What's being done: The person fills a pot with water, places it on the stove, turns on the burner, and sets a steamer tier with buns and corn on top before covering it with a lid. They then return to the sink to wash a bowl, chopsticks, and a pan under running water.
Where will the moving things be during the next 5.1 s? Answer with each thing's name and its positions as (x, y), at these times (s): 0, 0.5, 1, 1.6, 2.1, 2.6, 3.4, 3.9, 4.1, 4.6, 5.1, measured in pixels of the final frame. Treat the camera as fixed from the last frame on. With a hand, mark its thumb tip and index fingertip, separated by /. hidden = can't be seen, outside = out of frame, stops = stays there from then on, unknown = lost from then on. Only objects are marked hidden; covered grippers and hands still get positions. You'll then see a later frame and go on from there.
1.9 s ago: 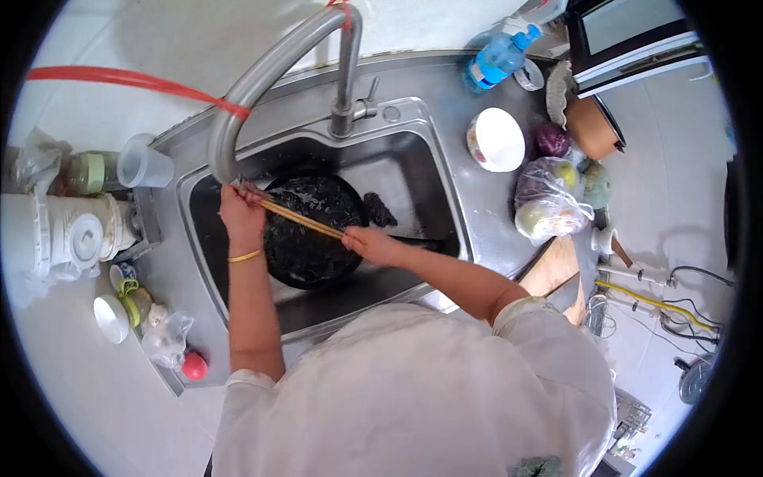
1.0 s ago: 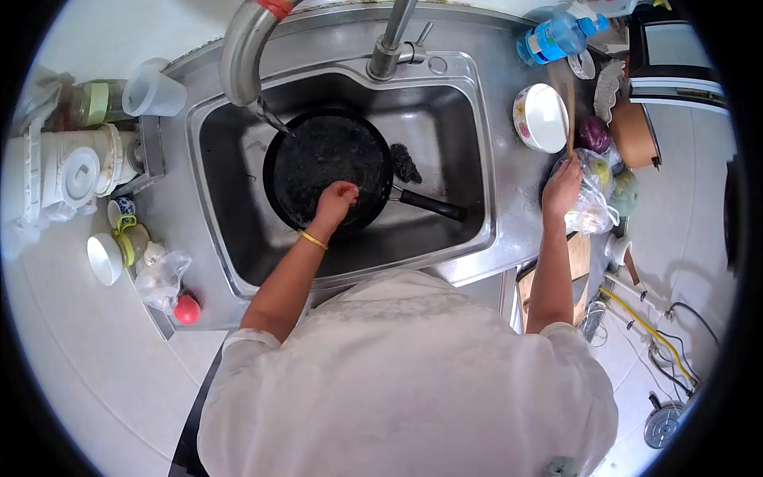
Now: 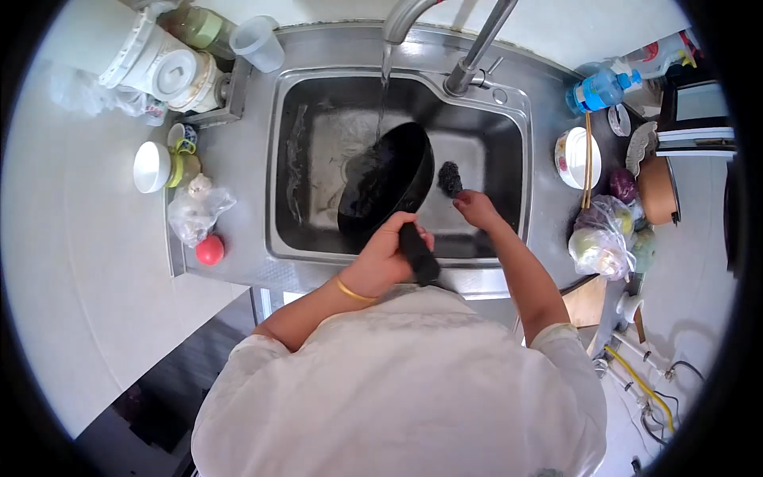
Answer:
black wok with handle: (386, 188) (397, 179) (381, 158) (359, 148) (361, 147) (360, 150) (349, 145) (340, 141) (342, 143) stops
dark steel wool scrubber: (449, 179) (466, 174) (379, 156) (377, 140) (382, 150) (336, 184) (353, 130) (354, 210) (355, 204) (392, 166) (381, 149)
left hand: (415, 217)/(416, 225) (362, 271)/(358, 262) (343, 254)/(343, 244) (336, 253)/(336, 246) (338, 251)/(337, 245) stops
right hand: (455, 203)/(459, 199) (451, 197)/(452, 178) (393, 165)/(378, 155) (377, 157)/(373, 153) (379, 169)/(377, 166) (345, 199)/(338, 194) (347, 137)/(348, 129) (369, 212)/(363, 216) (368, 205)/(360, 209) (392, 180)/(390, 173) (379, 162)/(376, 155)

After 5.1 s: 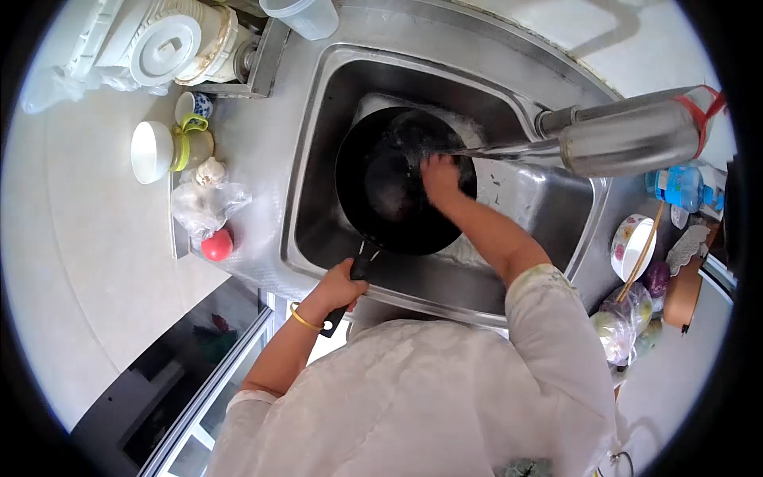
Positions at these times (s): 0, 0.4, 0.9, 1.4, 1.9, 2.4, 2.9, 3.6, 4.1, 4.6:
black wok with handle: (405, 181) (406, 183) (410, 181) (420, 195) (435, 198) (456, 208) (464, 208) (390, 197) (436, 272) (404, 215)
dark steel wool scrubber: (435, 159) (411, 116) (399, 115) (376, 144) (380, 172) (401, 231) (460, 240) (524, 248) (512, 271) (558, 285)
left hand: (365, 284)/(360, 275) (366, 285)/(362, 275) (372, 285)/(366, 277) (381, 293)/(369, 282) (391, 294)/(377, 285) (386, 310)/(400, 290) (399, 312)/(408, 292) (361, 343)/(349, 305) (361, 385)/(391, 362) (375, 374)/(379, 335)
right hand: (430, 174)/(427, 163) (404, 132)/(402, 119) (394, 131)/(390, 119) (373, 155)/(374, 140) (384, 181)/(377, 166) (405, 241)/(399, 233) (426, 243)/(418, 228) (527, 257)/(526, 251) (513, 274)/(513, 266) (560, 295)/(568, 281)

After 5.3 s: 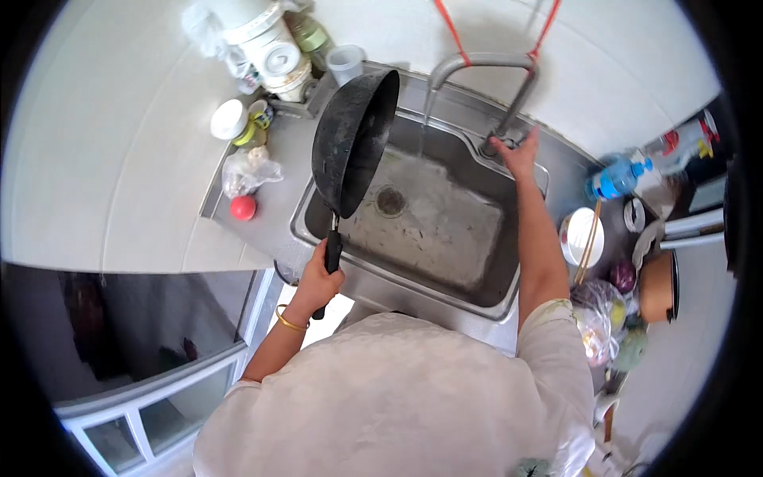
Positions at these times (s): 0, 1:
black wok with handle: (354, 143) (187, 409)
left hand: (341, 274)/(334, 242) (246, 443)/(241, 428)
right hand: (495, 141)/(540, 128) (326, 332)/(324, 311)

